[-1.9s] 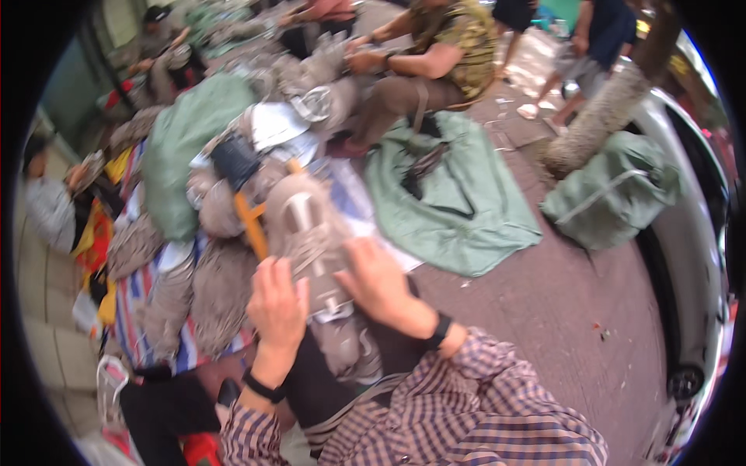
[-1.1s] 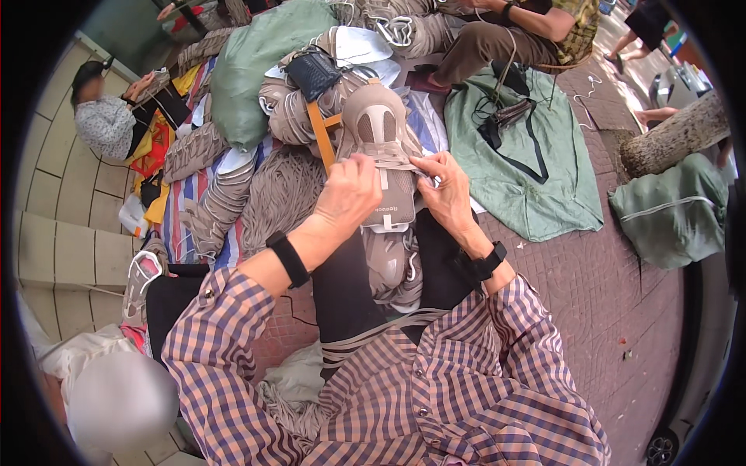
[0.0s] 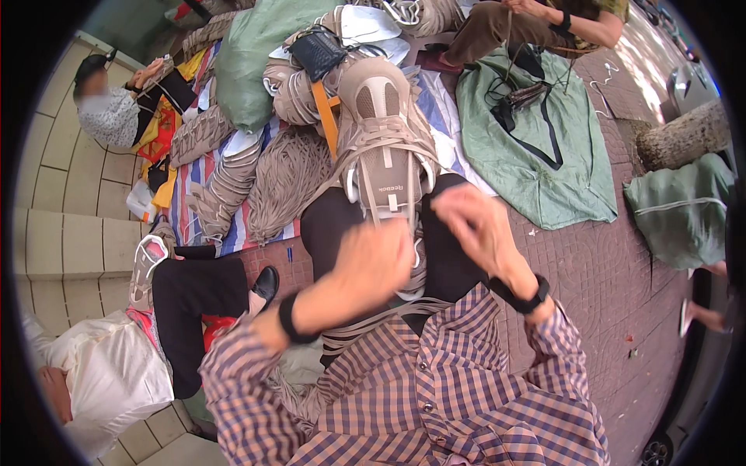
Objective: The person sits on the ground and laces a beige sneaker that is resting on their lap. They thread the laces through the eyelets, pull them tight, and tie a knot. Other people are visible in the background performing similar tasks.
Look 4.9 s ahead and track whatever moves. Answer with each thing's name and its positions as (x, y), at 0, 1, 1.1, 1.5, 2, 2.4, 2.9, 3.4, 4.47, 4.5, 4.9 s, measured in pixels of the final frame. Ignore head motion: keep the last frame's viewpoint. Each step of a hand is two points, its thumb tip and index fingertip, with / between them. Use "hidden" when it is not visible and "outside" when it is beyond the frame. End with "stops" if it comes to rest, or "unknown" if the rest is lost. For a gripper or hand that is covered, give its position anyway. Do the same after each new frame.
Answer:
beige flat shoelace: (387, 157) (412, 160) (419, 160) (408, 156) (379, 159) (387, 153) (389, 152) (397, 149) (389, 150) stops
left hand: (407, 241)/(399, 241) (359, 144)/(356, 130) (365, 158)/(358, 140) (417, 181)/(410, 164) (212, 254)/(212, 255) (224, 237)/(221, 226) (362, 160)/(361, 158) (201, 246)/(197, 247) (344, 152)/(343, 153) (346, 151)/(344, 151) (359, 155)/(354, 148)
right hand: (447, 218)/(437, 207) (645, 250)/(639, 241) (633, 260)/(629, 252) (454, 169)/(451, 157) (447, 152)/(445, 155) (424, 150)/(423, 142) (455, 165)/(448, 160) (608, 207)/(606, 198) (427, 145)/(433, 164) (426, 145)/(432, 163) (416, 147)/(431, 146)

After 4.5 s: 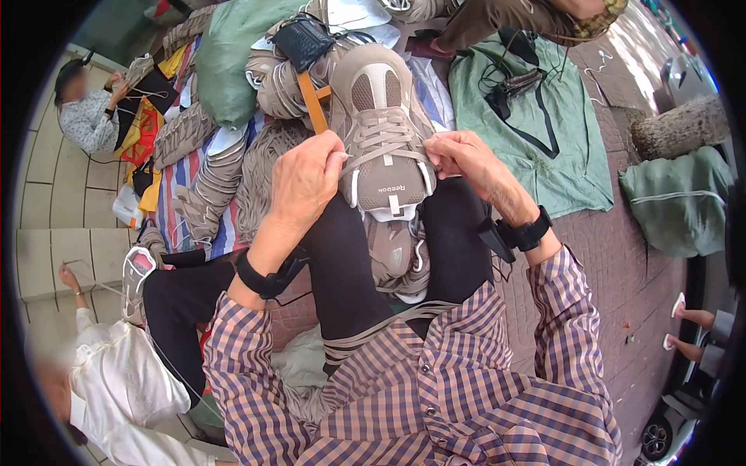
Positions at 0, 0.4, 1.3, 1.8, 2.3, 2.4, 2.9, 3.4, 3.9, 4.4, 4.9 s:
beige sneaker upper: (382, 130) (383, 130) (381, 131) (378, 125) (378, 139) (375, 138) (373, 134) (368, 133) stops
beige flat shoelace: (386, 148) (387, 147) (386, 145) (391, 135) (373, 168) (373, 170) (386, 146) (387, 137) (380, 138) (375, 139) (372, 140)
left hand: (338, 151)/(336, 151) (353, 155)/(348, 147) (350, 175)/(357, 158) (359, 170)/(367, 151) (398, 278)/(396, 272) (394, 279)/(392, 272) (385, 233)/(392, 228) (389, 233)/(394, 229) (388, 241)/(392, 236) (385, 245)/(388, 241) (367, 217)/(366, 212)
right hand: (426, 141)/(432, 161) (415, 144)/(431, 142) (430, 160)/(425, 144) (425, 170)/(408, 149) (414, 222)/(399, 213) (408, 242)/(394, 233) (419, 160)/(412, 154) (416, 153)/(412, 152) (405, 154)/(395, 148) (396, 167)/(381, 157) (379, 132)/(380, 122)

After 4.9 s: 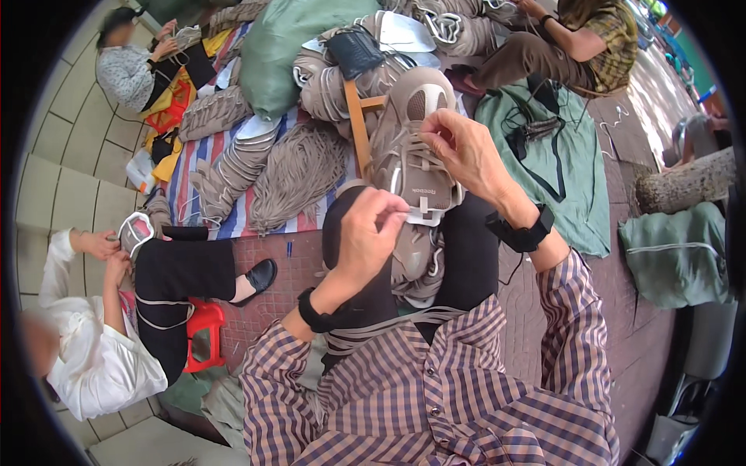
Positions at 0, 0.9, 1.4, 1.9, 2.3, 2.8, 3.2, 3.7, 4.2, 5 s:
beige flat shoelace: (420, 149) (426, 146) (426, 148) (433, 154) (428, 152) (426, 150) (420, 150) (415, 153) (412, 147) (429, 170)
left hand: (401, 216)/(402, 211) (400, 164)/(402, 158) (414, 170)/(413, 155) (412, 166)/(413, 148) (420, 181)/(425, 155) (414, 175)/(416, 149) (407, 168)/(407, 145) (402, 169)/(402, 148) (398, 166)/(398, 146) (388, 189)/(385, 191)
right hand: (428, 143)/(429, 135) (422, 110)/(428, 109) (429, 121)/(433, 121) (454, 194)/(449, 176) (440, 182)/(439, 173) (438, 183)/(437, 175) (430, 182)/(431, 176) (428, 188)/(423, 177) (419, 187)/(416, 178) (508, 195)/(511, 195)

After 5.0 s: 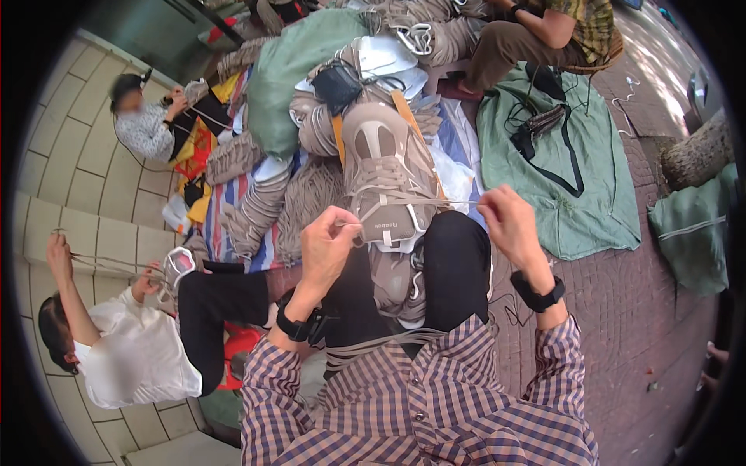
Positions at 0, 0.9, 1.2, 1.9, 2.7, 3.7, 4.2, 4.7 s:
left hand: (356, 223)/(354, 225) (376, 202)/(370, 197) (372, 191)/(370, 183) (367, 196)/(362, 192) (351, 207)/(348, 204) (216, 263)/(220, 263) (294, 242)/(291, 230) (365, 212)/(364, 207)
right hand: (482, 206)/(486, 205) (449, 240)/(449, 241) (452, 234)/(452, 236) (481, 249)/(481, 253) (604, 281)/(601, 283) (420, 200)/(425, 193) (408, 206)/(400, 198) (407, 213)/(414, 205)

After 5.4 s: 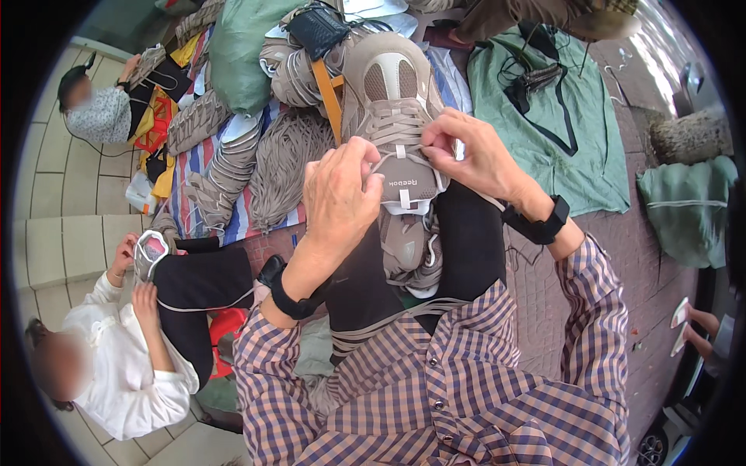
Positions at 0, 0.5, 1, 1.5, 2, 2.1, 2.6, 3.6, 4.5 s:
beige flat shoelace: (400, 146) (396, 148) (396, 148) (396, 148) (400, 149) (400, 148) (377, 150) (400, 149) (402, 149)
left hand: (374, 175)/(371, 158) (378, 164)/(373, 164) (373, 156)/(371, 152) (363, 160)/(362, 158) (375, 176)/(370, 167) (382, 195)/(379, 189) (365, 165)/(348, 150) (378, 155)/(378, 150) (380, 161)/(372, 157)
right hand: (429, 154)/(424, 144) (420, 152)/(424, 151) (425, 170)/(429, 152) (427, 173)/(427, 162) (458, 168)/(458, 163) (446, 159)/(447, 153) (387, 162)/(397, 159) (429, 167)/(434, 152) (431, 170)/(438, 178)

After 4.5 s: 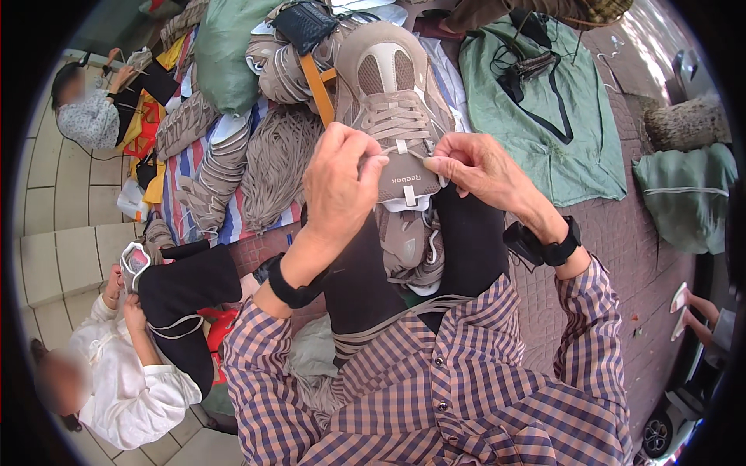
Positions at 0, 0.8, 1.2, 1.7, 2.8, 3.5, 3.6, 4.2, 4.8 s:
left hand: (379, 156)/(371, 152) (368, 170)/(372, 167) (374, 165)/(363, 144) (362, 151)/(357, 142) (344, 147)/(340, 143) (282, 173)/(289, 170) (225, 201)/(229, 197) (227, 279)/(226, 269) (332, 157)/(338, 158)
right hand: (432, 164)/(439, 171) (433, 158)/(439, 158) (435, 160)/(445, 147) (457, 155)/(451, 146) (427, 155)/(430, 136) (491, 153)/(479, 148) (555, 139)/(540, 130) (602, 167)/(596, 159) (445, 144)/(446, 139)

